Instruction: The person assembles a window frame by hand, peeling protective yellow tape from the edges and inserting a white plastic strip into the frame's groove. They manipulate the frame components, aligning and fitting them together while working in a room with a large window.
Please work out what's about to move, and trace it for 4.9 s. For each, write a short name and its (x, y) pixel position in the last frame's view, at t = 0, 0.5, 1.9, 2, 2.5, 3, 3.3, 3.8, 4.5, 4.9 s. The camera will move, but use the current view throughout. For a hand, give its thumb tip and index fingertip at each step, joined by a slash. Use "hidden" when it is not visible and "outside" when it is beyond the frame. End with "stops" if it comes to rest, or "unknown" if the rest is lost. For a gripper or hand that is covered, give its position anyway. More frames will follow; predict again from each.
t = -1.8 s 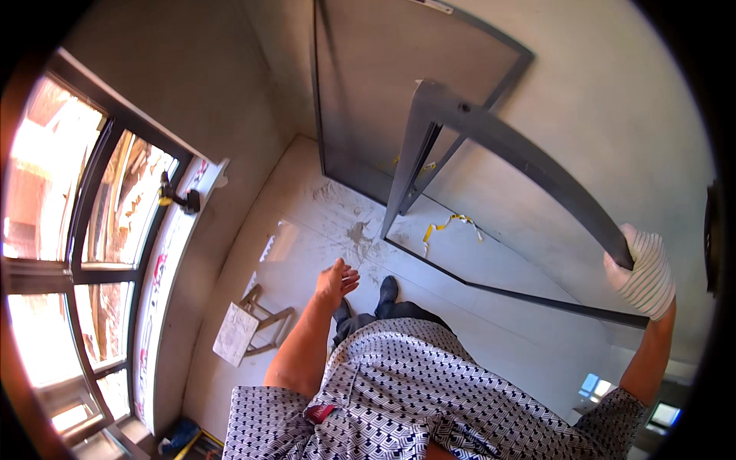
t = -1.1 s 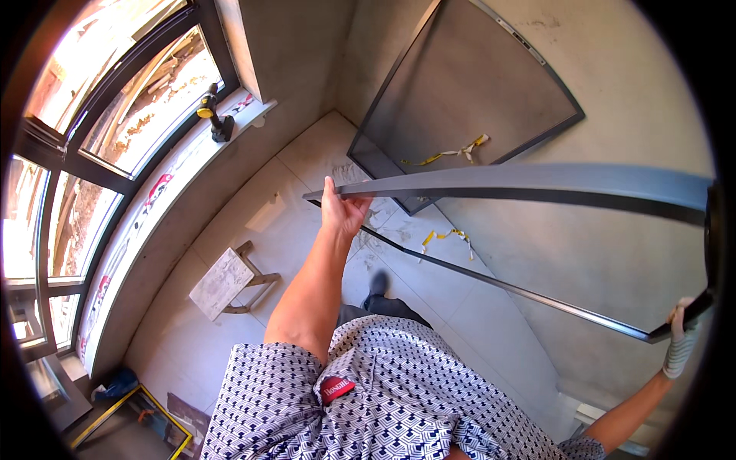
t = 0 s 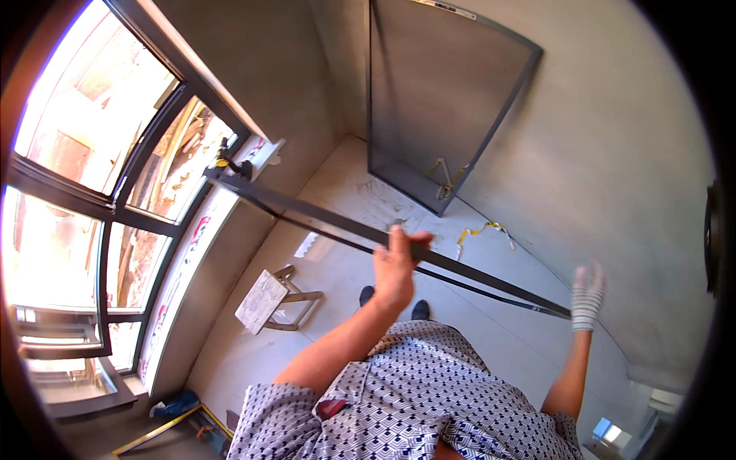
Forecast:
dark grey metal window frame: (397, 244) (404, 129) (344, 300) (347, 284) (383, 227) (412, 208) (424, 200) (434, 203) (440, 193) (425, 184)
yellow protective tape strip: (214, 175) (308, 80) (293, 228) (304, 234) (338, 222) (375, 208) (375, 198) (384, 203) (338, 181) (356, 179)
left hand: (398, 227)/(424, 237) (481, 279)/(484, 262) (295, 283)/(308, 229) (310, 273)/(318, 219) (382, 249)/(363, 203) (419, 232)/(401, 193) (426, 226)/(413, 179) (453, 243)/(421, 190) (443, 219)/(423, 173) (453, 231)/(428, 205)
right hand: (580, 271)/(595, 265) (431, 218)/(437, 211) (420, 336)/(426, 307) (419, 326)/(423, 295) (427, 293)/(436, 259) (441, 275)/(454, 244) (449, 268)/(461, 242) (455, 270)/(464, 246) (461, 263)/(471, 239) (460, 258)/(469, 237)

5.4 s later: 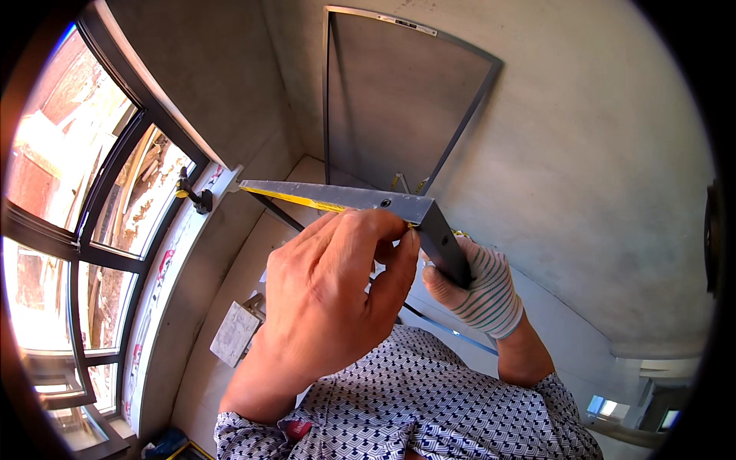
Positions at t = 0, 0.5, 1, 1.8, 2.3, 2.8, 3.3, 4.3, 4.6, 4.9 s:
dark grey metal window frame: (379, 202) (376, 188) (401, 179) (403, 180) (394, 193) (397, 231) (401, 269) (410, 171) (419, 177) (392, 187)
yellow protective tape strip: (316, 205) (336, 193) (359, 189) (360, 201) (235, 252) (205, 302) (194, 348) (200, 374) (199, 350) (225, 306)
left hand: (402, 238)/(390, 239) (377, 224)/(371, 231) (304, 225)/(302, 226) (296, 256)/(295, 257) (180, 319)/(175, 321) (154, 360)/(148, 361) (150, 399)/(145, 402) (143, 397)/(141, 402) (168, 338)/(167, 342) (179, 286)/(177, 291)
right hand: (426, 276)/(431, 258) (421, 263)/(431, 247) (456, 255)/(465, 243) (556, 211)/(551, 220) (586, 216)/(569, 214) (602, 237)/(583, 216) (605, 242)/(585, 221) (615, 198)/(593, 199) (582, 221)/(560, 202) (477, 288)/(478, 287)

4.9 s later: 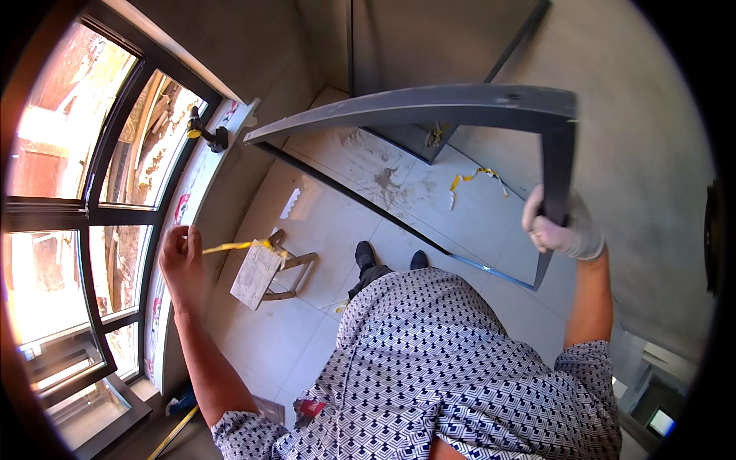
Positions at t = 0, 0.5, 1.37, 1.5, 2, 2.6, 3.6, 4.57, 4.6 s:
dark grey metal window frame: (443, 103) (448, 74) (445, 41) (450, 48) (477, 110) (509, 199) (587, 233) (504, 184) (503, 183)
yellow protective tape strip: (244, 245) (279, 203) (279, 166) (278, 164) (339, 181) (387, 199) hidden (465, 238) (466, 238)
left hand: (192, 228)/(190, 234) (224, 186)/(220, 189) (252, 139)/(254, 136) (260, 144)/(262, 141) (321, 190)/(315, 180) (403, 233)/(394, 219) (475, 268)/(474, 247) (442, 243)/(441, 231) (441, 244)/(441, 231)
right hand: (535, 228)/(534, 227) (543, 196)/(530, 187) (600, 197)/(592, 185) (600, 179)/(594, 169) (610, 165)/(612, 163) (615, 176)/(622, 184) (530, 272)/(567, 268) (501, 266)/(517, 263) (495, 266)/(510, 262)

